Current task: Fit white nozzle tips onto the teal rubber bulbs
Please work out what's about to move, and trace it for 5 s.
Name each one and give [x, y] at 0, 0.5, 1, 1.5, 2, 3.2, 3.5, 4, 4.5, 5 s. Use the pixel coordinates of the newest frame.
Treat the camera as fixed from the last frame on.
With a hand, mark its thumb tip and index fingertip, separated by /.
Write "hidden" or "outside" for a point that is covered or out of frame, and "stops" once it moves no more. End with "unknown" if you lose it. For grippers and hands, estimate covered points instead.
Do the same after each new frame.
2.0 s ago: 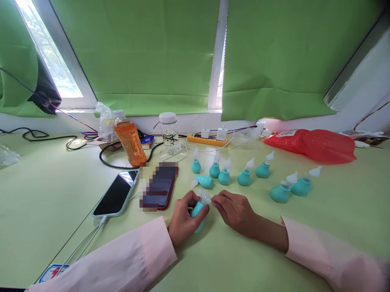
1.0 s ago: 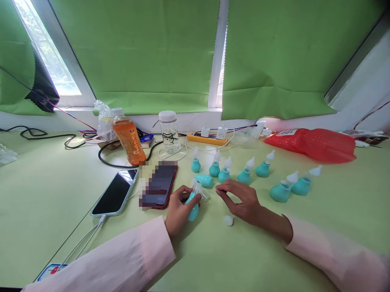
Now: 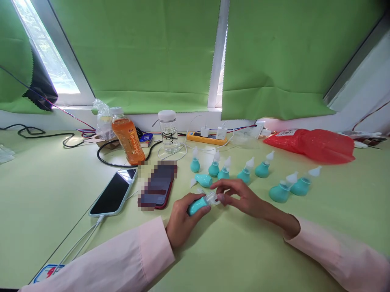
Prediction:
teal rubber bulb: [196, 208] [205, 218] [205, 219] [192, 192] stops
teal rubber bulb: [224, 174] [224, 174] [224, 174] [224, 174] [222, 178] [229, 214] [231, 183] [226, 214] [222, 224] [243, 232]
clear plastic valve connector: [211, 197] [218, 210] [223, 190] [217, 191] [217, 191] [217, 191] hidden hidden hidden hidden
clear plastic valve connector: [225, 169] [225, 169] [225, 169] [225, 169] [225, 169] [219, 209] [224, 179] [217, 211] [209, 221] [214, 247]
white nozzle tip: [227, 163] [227, 163] [227, 163] [227, 163] [227, 163] [209, 210] [218, 202] hidden hidden hidden
left hand: [210, 208]/[209, 200] [218, 222]/[218, 217] [216, 223]/[220, 212] [195, 194]/[197, 180] [196, 198]/[193, 179] [209, 202]/[207, 217] [210, 204]/[214, 208] [213, 213]/[210, 200] [218, 228]/[209, 230] [223, 247]/[217, 252]
right hand: [217, 200]/[211, 193] [211, 206]/[224, 221] [218, 182]/[232, 194] [216, 183]/[223, 180] [223, 174]/[226, 171] [211, 219]/[209, 206] [217, 185]/[222, 185] [221, 217]/[219, 214] [214, 235]/[219, 236] [234, 247]/[237, 243]

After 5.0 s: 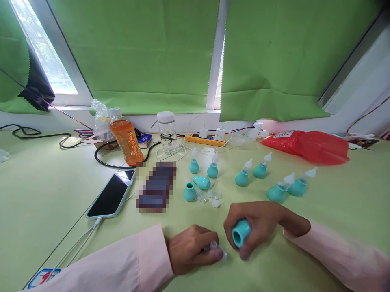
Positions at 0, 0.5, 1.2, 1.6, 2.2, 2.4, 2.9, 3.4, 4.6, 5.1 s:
teal rubber bulb: [241, 232] [228, 178] [220, 184] stops
teal rubber bulb: [242, 178] [242, 178] [242, 178] [242, 178] [242, 178] [242, 178] [242, 178] [242, 178] [202, 224] [198, 218]
clear plastic valve connector: [213, 247] [208, 213] [206, 209] [208, 214] [210, 212] [207, 214] [204, 208] hidden hidden hidden
clear plastic valve connector: [246, 170] [246, 170] [246, 170] [246, 170] [246, 170] [246, 170] [246, 170] hidden [212, 212] [207, 207]
white nozzle tip: [248, 165] [248, 165] [248, 165] [248, 165] [248, 165] [248, 165] [248, 165] hidden [218, 202] [219, 192]
left hand: [222, 247]/[216, 252] [212, 217]/[208, 204] [211, 212]/[210, 207] [211, 216]/[214, 212] [210, 215]/[212, 211] [210, 217]/[211, 211] [203, 214]/[210, 205] [201, 216]/[212, 203] [214, 222]/[215, 219] [207, 215]/[207, 210]
right hand: [232, 247]/[235, 243] [218, 176]/[219, 175] [213, 212]/[209, 211] [217, 218]/[212, 218] [215, 207]/[215, 211] [216, 197]/[217, 202] [214, 199]/[213, 202] [235, 163]/[235, 158] [215, 206]/[217, 210] [217, 192]/[228, 200]

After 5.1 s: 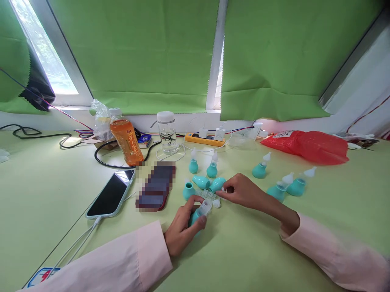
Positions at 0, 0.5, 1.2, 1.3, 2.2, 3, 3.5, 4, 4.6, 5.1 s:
teal rubber bulb: [196, 219] [198, 225] [196, 231] [196, 231] [198, 233] [198, 233] [197, 231] [198, 234] [207, 234] [199, 221]
clear plastic valve connector: [205, 208] [202, 203] [203, 205] [203, 205] [203, 205] [203, 206] [202, 205] [203, 209] [213, 223] [224, 204]
left hand: [205, 215]/[206, 210] [202, 205]/[210, 216] [202, 201]/[211, 209] [202, 201]/[211, 208] [203, 202]/[210, 213] [203, 203]/[210, 211] [199, 202]/[206, 209] [206, 209]/[209, 218] [212, 236]/[210, 242] [206, 223]/[204, 217]
right hand: [216, 192]/[227, 200] [213, 210]/[210, 207] [210, 212]/[209, 211] [211, 213]/[207, 212] [212, 211]/[210, 213] [211, 212]/[207, 213] [212, 204]/[210, 205] [210, 213]/[209, 206] [206, 217]/[223, 228] [218, 199]/[228, 209]

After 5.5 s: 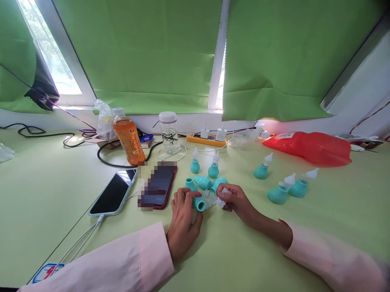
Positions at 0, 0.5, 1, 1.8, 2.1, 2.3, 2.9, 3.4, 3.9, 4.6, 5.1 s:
clear plastic valve connector: [222, 199] [217, 201] [215, 203] [210, 218] [209, 219] [209, 219] [209, 221] [208, 220] [207, 218] [206, 221] [207, 218]
left hand: [197, 211]/[202, 200] [199, 209]/[204, 198] [200, 207]/[201, 187] [215, 224]/[211, 217] [218, 224]/[212, 221] [217, 223]/[210, 220] [216, 225]/[208, 224] [214, 222]/[205, 224] stops
right hand: [218, 195]/[223, 200] [214, 201]/[212, 197] [212, 210]/[214, 197] [218, 225]/[207, 215] [220, 221]/[213, 224] [220, 220]/[215, 224] [218, 218]/[217, 223] [218, 212]/[218, 216] [217, 211]/[217, 213] [216, 221]/[208, 220] [217, 211]/[214, 214]

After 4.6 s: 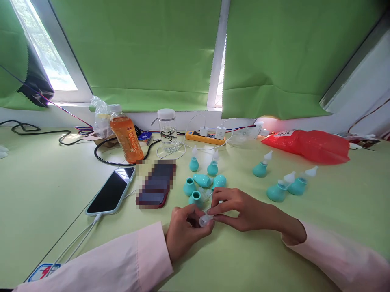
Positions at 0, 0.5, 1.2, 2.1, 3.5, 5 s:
teal rubber bulb: [212, 169] [212, 169] [212, 169] [213, 168] [199, 226] hidden
clear plastic valve connector: [205, 220] [206, 216] [216, 220] hidden hidden hidden
clear plastic valve connector: [214, 161] [214, 161] [214, 161] [216, 161] [213, 219] [202, 210]
white nozzle tip: [215, 155] [215, 155] [215, 155] [219, 154] [222, 214] hidden
left hand: [213, 222]/[204, 225] [212, 220]/[202, 224] [210, 225]/[214, 216] [212, 231]/[216, 227] [214, 226]/[213, 218] unknown
right hand: [215, 219]/[207, 219] [216, 210]/[214, 213] [212, 195]/[208, 196] [214, 176]/[212, 160] [215, 204]/[231, 221] [213, 212]/[209, 211]

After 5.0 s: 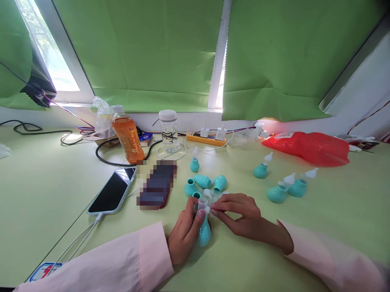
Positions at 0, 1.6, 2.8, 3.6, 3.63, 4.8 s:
teal rubber bulb: hidden hidden [209, 233] [211, 231] [211, 230] [210, 219]
clear plastic valve connector: [204, 209] hidden [217, 223] [222, 170] [222, 170] hidden
right hand: [214, 212]/[210, 211] [217, 189]/[216, 190] [210, 218]/[227, 230] [218, 175]/[217, 167] [218, 176]/[216, 166] [222, 216]/[216, 200]

